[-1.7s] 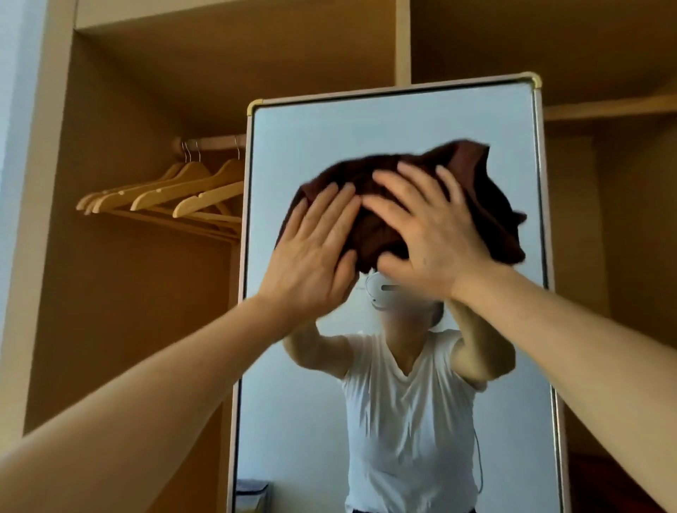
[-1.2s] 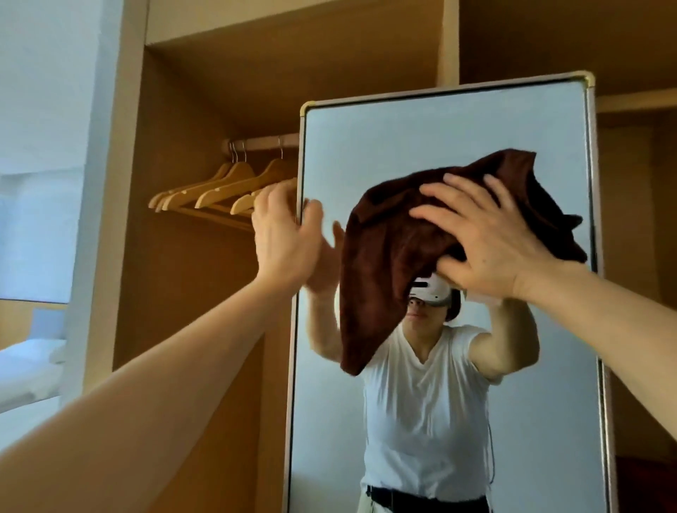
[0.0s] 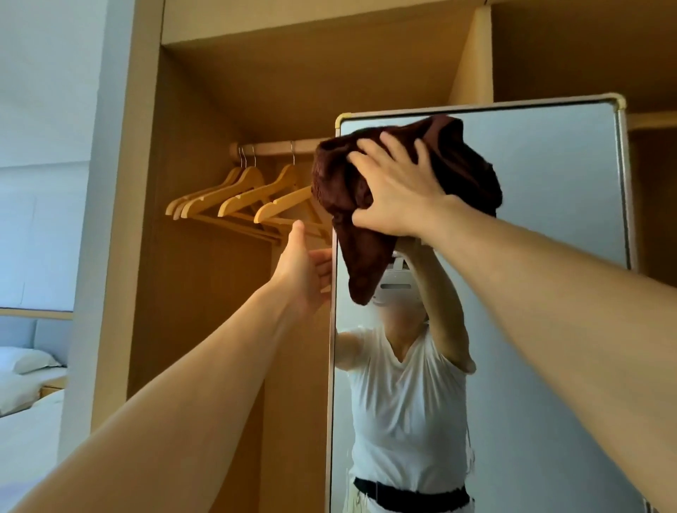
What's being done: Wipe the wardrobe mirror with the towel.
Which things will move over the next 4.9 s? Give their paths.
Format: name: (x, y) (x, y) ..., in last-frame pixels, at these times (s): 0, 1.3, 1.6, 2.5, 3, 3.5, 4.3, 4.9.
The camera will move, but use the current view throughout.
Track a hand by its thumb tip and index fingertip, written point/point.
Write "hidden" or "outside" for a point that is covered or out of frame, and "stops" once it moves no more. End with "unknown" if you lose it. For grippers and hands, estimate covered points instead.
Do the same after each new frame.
dark brown towel: (400, 185) (431, 287) (446, 251) (557, 278) (574, 333) (579, 266) (573, 304) (579, 314)
left hand: (301, 224)/(350, 258) (323, 225)/(346, 257) (348, 238)/(351, 253) (510, 302)/(514, 237) (534, 361)/(515, 307) (527, 284)/(524, 231) (517, 331)/(520, 278) (518, 333)/(518, 282)
right hand: (353, 212)/(350, 150) (392, 330)/(374, 270) (394, 261)/(419, 210) (493, 285)/(526, 227) (529, 376)/(534, 304) (538, 294)/(541, 232) (540, 348)/(544, 279) (558, 352)/(545, 283)

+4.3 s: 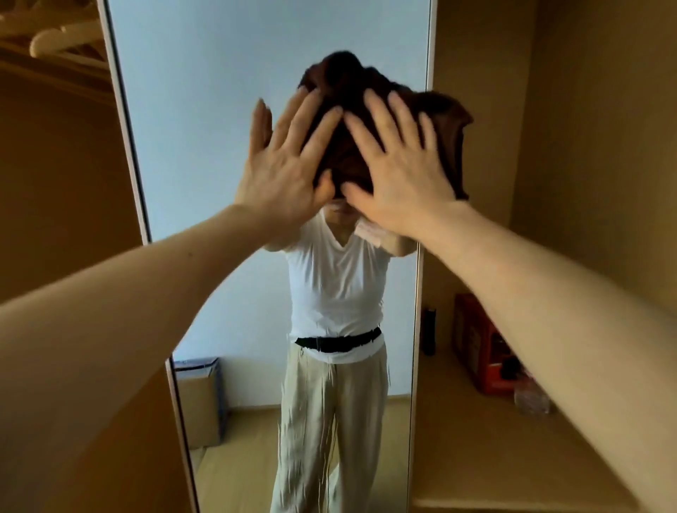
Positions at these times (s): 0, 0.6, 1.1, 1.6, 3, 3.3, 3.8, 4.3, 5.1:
dark brown towel: (376, 137) (380, 147) (371, 227) (372, 230) (382, 206) (370, 332) (371, 150) (339, 311) (313, 263)
left hand: (325, 170)/(329, 112) (325, 171)/(329, 117) (320, 251)/(329, 200) (327, 252)/(333, 201) (340, 213)/(359, 167) (341, 342)/(368, 299) (309, 172)/(327, 113) (292, 331)/(306, 289) (265, 284)/(273, 238)
right hand: (344, 184)/(351, 112) (359, 186)/(352, 116) (355, 272)/(345, 210) (354, 267)/(354, 208) (382, 238)/(385, 178) (364, 372)/(381, 318) (364, 182)/(352, 106) (333, 356)/(314, 299) (302, 302)/(287, 248)

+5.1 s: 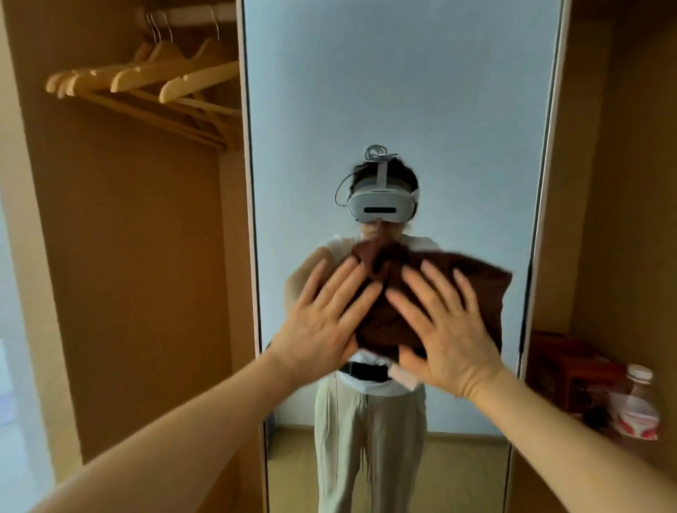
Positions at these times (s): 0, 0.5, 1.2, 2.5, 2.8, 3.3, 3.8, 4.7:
dark brown towel: (415, 301) (418, 174) (382, 170) (362, 265) (418, 269) (433, 289) (449, 213) (448, 204)
left hand: (362, 321)/(375, 274) (357, 199)/(365, 150) (307, 202)/(323, 151) (298, 300)/(322, 251) (342, 284)/(375, 245) (381, 290)/(419, 259) (399, 226)/(430, 178) (405, 229)/(419, 176)
right hand: (398, 341)/(389, 285) (403, 208)/(393, 152) (371, 206)/(353, 154) (356, 302)/(345, 251) (407, 303)/(395, 247) (429, 321)/(438, 265) (455, 244)/(456, 188) (448, 239)/(446, 181)

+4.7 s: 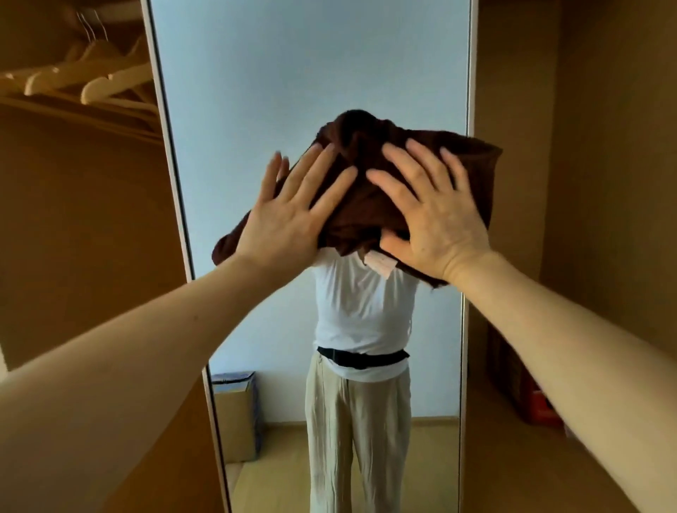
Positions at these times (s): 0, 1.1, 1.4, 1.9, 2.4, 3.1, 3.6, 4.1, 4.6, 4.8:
dark brown towel: (379, 193) (348, 290) (305, 271) (204, 123) (259, 345) (253, 345) (265, 213) (278, 389) (269, 303) (291, 413)
left hand: (339, 220)/(346, 165) (290, 340)/(303, 281) (274, 277)/(284, 242) (136, 191)/(171, 204) (165, 209)/(216, 236) (158, 234)/(216, 266) (168, 242)/(212, 266) (172, 244)/(214, 263) (182, 247)/(217, 263) (188, 246)/(209, 267)
right hand: (381, 227)/(375, 169) (346, 328)/(328, 276) (314, 258)/(300, 211) (214, 159)/(195, 86) (248, 390)/(222, 333) (243, 367)/(225, 329) (262, 236)/(242, 189) (275, 410)/(239, 388) (264, 326)/(248, 276) (283, 441)/(253, 412)

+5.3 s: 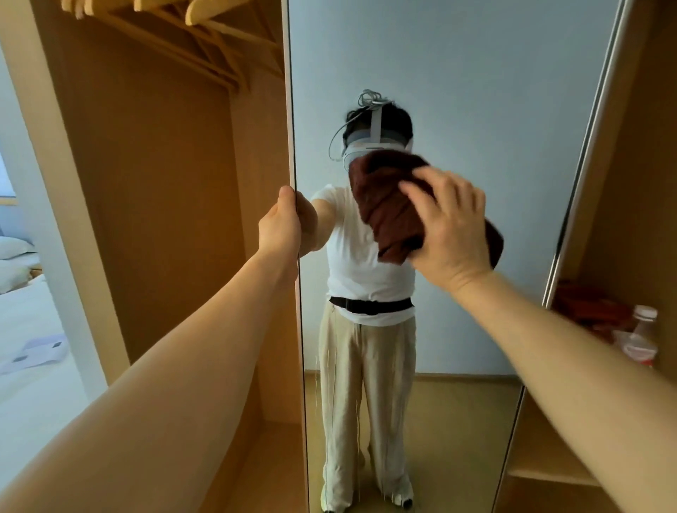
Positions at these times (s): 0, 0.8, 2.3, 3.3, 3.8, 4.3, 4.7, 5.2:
dark brown towel: (418, 209) (446, 194) (383, 368) (372, 319) (421, 323) (448, 315) (435, 366) (485, 368)
left hand: (283, 189)/(291, 205) (283, 220)/(291, 236) (304, 347)/(312, 337) (275, 340)/(307, 335) (327, 341)/(306, 320) (329, 343)/(314, 335) (329, 342)/(311, 327) (454, 395)/(485, 373)
right hand: (400, 235)/(404, 184) (422, 214)/(426, 161) (352, 387)/(353, 345) (328, 334)/(344, 286) (383, 331)/(401, 287) (408, 319)/(428, 279) (411, 379)/(414, 342) (446, 343)/(478, 305)

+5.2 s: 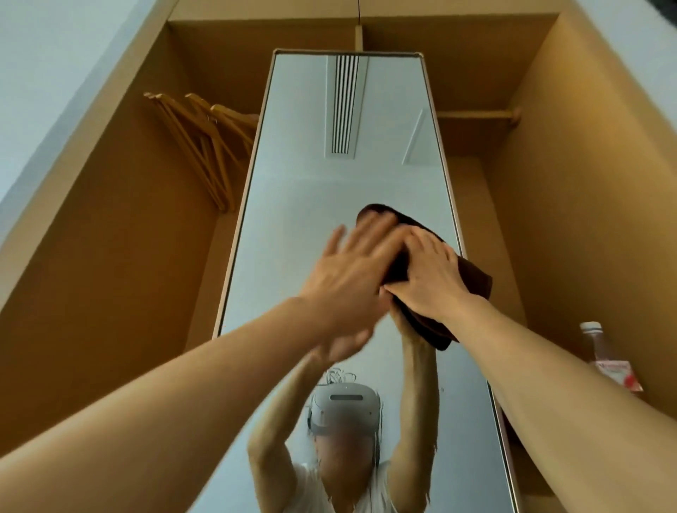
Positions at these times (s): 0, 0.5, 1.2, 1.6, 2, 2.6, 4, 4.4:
dark brown towel: (418, 270) (411, 256) (397, 248) (405, 242) (409, 215) (417, 239) (419, 254) (427, 325)
left hand: (390, 285)/(402, 218) (403, 277)/(412, 232) (382, 268)/(392, 225) (397, 273)/(399, 227) (409, 231)/(407, 188) (416, 267)/(419, 220) (421, 284)/(417, 239) (419, 374)/(420, 319)
right hand: (382, 278)/(398, 223) (428, 288)/(424, 248) (422, 274)/(414, 230) (411, 274)/(419, 230) (425, 234)/(422, 193) (433, 276)/(440, 228) (437, 293)/(442, 241) (446, 382)/(457, 323)

